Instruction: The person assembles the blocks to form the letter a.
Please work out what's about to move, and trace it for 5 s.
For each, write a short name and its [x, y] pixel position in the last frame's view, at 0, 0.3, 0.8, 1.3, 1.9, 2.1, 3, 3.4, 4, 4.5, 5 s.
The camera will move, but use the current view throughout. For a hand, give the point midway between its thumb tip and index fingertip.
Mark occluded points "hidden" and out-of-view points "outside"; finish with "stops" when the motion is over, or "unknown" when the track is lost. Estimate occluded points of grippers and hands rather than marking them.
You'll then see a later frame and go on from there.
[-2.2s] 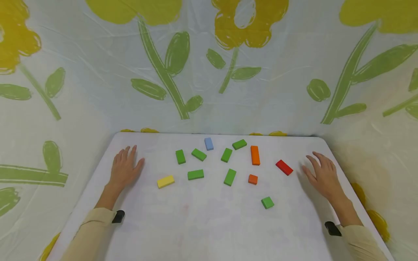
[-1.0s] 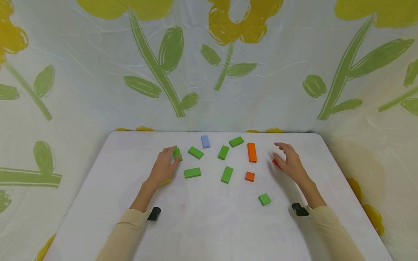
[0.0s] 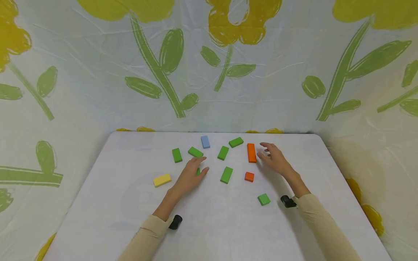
long orange block: [251, 153] [251, 153] [251, 152] [250, 152] [251, 158] [251, 160] [249, 160] stops
left hand: [208, 164] [215, 169] [225, 173] [234, 171] [239, 164] [241, 162] [249, 155] [250, 156] [250, 158] stops
right hand: [261, 150] [258, 150] [254, 153] [253, 156] [253, 162] [253, 163] [255, 171] [252, 178] [256, 184] [256, 184] [257, 177]

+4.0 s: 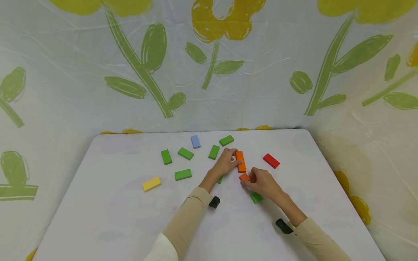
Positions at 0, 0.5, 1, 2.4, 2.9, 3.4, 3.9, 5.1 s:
green rectangular block: [214, 152] [214, 152] [214, 152] [214, 152] [214, 152] [216, 151] [215, 151] [227, 154]
left hand: [241, 156] [242, 158] [242, 158] [242, 158] [236, 156] [218, 149] [215, 151] [228, 154]
right hand: [248, 183] [247, 183] [249, 176] [247, 172] stops

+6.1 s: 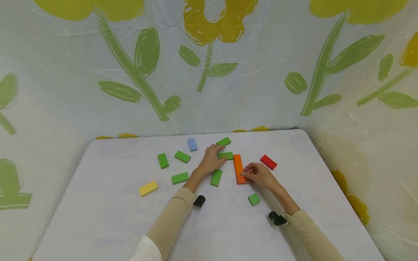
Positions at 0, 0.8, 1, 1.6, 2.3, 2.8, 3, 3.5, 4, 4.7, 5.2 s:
green rectangular block: [223, 142] [224, 142] [224, 143] [218, 147] [211, 153] [208, 157] [209, 158] [212, 160] [216, 157] stops
left hand: [227, 153] [223, 143] [223, 143] [217, 148] [210, 154] [207, 158] [207, 160] [216, 160] [224, 156] [219, 155] [219, 156]

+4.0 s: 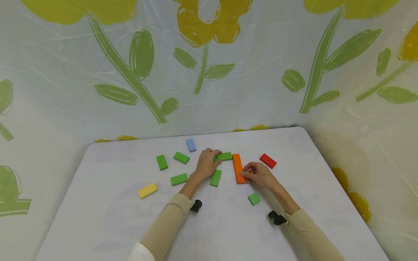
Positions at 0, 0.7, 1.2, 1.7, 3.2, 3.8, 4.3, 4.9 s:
green rectangular block: [216, 178] [216, 178] [216, 178] [216, 178] [218, 180] [219, 178] [222, 180] [226, 185]
left hand: [223, 158] [217, 157] [218, 157] [216, 158] [223, 178] [229, 182] [222, 180] [230, 185]

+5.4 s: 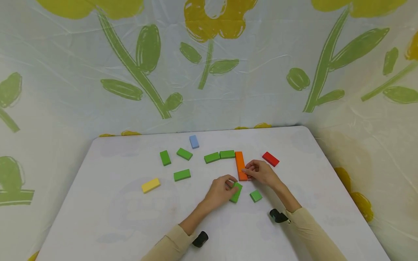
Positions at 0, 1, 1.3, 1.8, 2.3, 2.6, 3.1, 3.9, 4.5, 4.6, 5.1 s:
green rectangular block: [236, 192] [244, 191] stops
green rectangular block: [182, 175] [182, 175] [182, 175] [182, 175] [182, 175] [182, 175] [182, 175] [185, 174] [187, 174] [188, 174] [199, 173]
left hand: [239, 187] [243, 186] [244, 185] [244, 182] [244, 181] [239, 179] [224, 176] [191, 171] [191, 175] [192, 175] [203, 173]

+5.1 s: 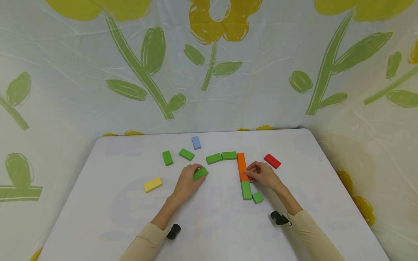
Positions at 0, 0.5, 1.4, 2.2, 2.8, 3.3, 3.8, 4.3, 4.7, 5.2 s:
green rectangular block: [201, 173] [217, 173] [233, 177] stops
yellow rectangular block: [153, 184] [153, 184] [153, 184] [153, 184] [153, 184] [153, 184] [153, 184] [156, 183] [156, 182] [169, 180]
left hand: [204, 173] [221, 174] [238, 179] [237, 177] [215, 173] [197, 174] [176, 174] [160, 181] [161, 182] [174, 181]

